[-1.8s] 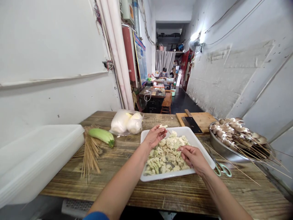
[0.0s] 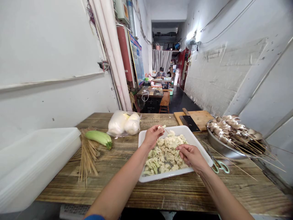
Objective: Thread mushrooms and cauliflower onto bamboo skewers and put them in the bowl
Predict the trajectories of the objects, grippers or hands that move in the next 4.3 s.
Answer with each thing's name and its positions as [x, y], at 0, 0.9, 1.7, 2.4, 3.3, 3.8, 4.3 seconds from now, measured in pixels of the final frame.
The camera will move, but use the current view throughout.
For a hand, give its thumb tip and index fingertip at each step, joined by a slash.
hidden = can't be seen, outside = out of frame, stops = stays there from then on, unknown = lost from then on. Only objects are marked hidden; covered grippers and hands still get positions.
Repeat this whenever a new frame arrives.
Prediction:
bamboo skewer with cauliflower: [173, 141] [173, 141] [173, 141] [182, 136] [182, 118] [185, 116] [187, 117]
left hand: [164, 128]/[162, 127] [166, 130]/[164, 130] [167, 131]/[166, 131] [168, 135]/[167, 136] [169, 151]/[170, 151] [166, 154]/[169, 152] [164, 150]/[165, 149]
right hand: [178, 146]/[176, 150] [178, 146]/[177, 150] [178, 147]/[177, 151] [184, 142]/[182, 144] [183, 122]/[181, 125] [187, 121]/[183, 122] [188, 122]/[185, 123]

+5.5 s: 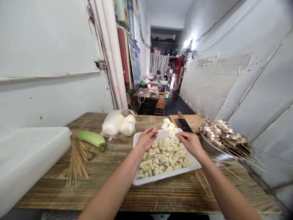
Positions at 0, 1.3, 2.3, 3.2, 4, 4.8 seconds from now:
bamboo skewer with cauliflower: [173, 131] [171, 143] [172, 143] [174, 143] [176, 141] [175, 141]
small cauliflower piece: [155, 130] [159, 133] [161, 134] [164, 136] hidden hidden
left hand: [156, 130]/[154, 128] [159, 130]/[158, 132] [162, 133]/[160, 133] [165, 135]/[163, 136] [152, 144]/[155, 141] [160, 148]/[158, 146]
right hand: [177, 136]/[176, 140] [177, 149]/[173, 149] [178, 150]/[174, 150] [180, 150]/[176, 152] [181, 148]/[178, 151] [181, 148]/[177, 151]

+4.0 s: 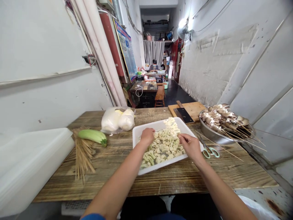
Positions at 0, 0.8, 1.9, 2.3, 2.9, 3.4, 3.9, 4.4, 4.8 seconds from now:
left hand: [153, 135]/[155, 132] [159, 138]/[158, 137] [157, 126]/[155, 124] [157, 126]/[153, 123] [158, 127]/[155, 125] [157, 130]/[155, 127] [158, 135]/[158, 133] [157, 138]/[156, 139] [157, 128]/[154, 127]

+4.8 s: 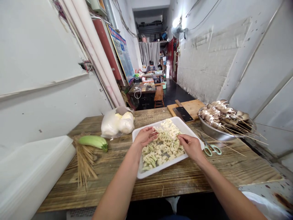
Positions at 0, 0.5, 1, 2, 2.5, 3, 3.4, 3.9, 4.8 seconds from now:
bamboo skewer with cauliflower: [172, 130] [171, 120] [165, 123] [168, 122] [175, 120] [165, 123] [170, 123] [171, 132] [170, 134]
cauliflower floret: [154, 131] [160, 127] [161, 129] [163, 132] [165, 136] [162, 127] [161, 126] [155, 120] [155, 122]
left hand: [156, 129]/[153, 129] [161, 130]/[158, 127] [163, 131]/[160, 129] [166, 133]/[167, 132] [167, 136]/[170, 136] [163, 127]/[162, 125] [160, 127]/[160, 125] [153, 122]/[153, 121] [155, 124]/[154, 121]
right hand: [179, 138]/[176, 140] [171, 125]/[172, 129] [164, 129]/[169, 132] [168, 127]/[174, 132] [172, 125]/[177, 129] [165, 130]/[171, 134] [174, 128]/[177, 135] [179, 138]/[177, 143] [176, 140]/[177, 145]

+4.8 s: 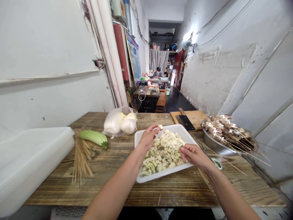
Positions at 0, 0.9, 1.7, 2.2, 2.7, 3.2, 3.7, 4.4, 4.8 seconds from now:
cauliflower floret: [160, 127] [162, 128] [163, 129] stops
left hand: [160, 128]/[159, 125] [161, 128]/[160, 128] [163, 129]/[163, 129] [163, 128]/[162, 129] [162, 128]/[163, 129] [163, 130]/[163, 130] [163, 129]/[163, 130] [165, 132]/[164, 133] [164, 131]/[164, 129]

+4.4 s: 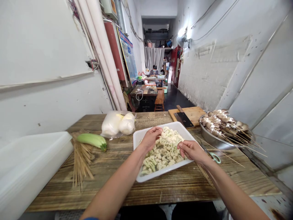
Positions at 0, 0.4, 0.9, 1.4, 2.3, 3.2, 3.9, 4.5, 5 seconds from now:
bamboo skewer with cauliflower: [173, 137] [171, 138] [172, 139] [173, 139] [184, 125] [163, 125] [171, 128] [248, 145] outside
left hand: [163, 130]/[162, 131] [162, 129]/[161, 127] [163, 131]/[163, 131] [164, 131]/[163, 131] [163, 129]/[163, 127] [163, 131]/[160, 127] [173, 135]/[167, 127] unknown
right hand: [178, 144]/[178, 150] [178, 145]/[177, 150] [179, 145]/[178, 151] [179, 145]/[178, 151] [185, 132]/[180, 135] [175, 151]/[171, 147] [179, 158]/[172, 152] [260, 177]/[246, 166] outside

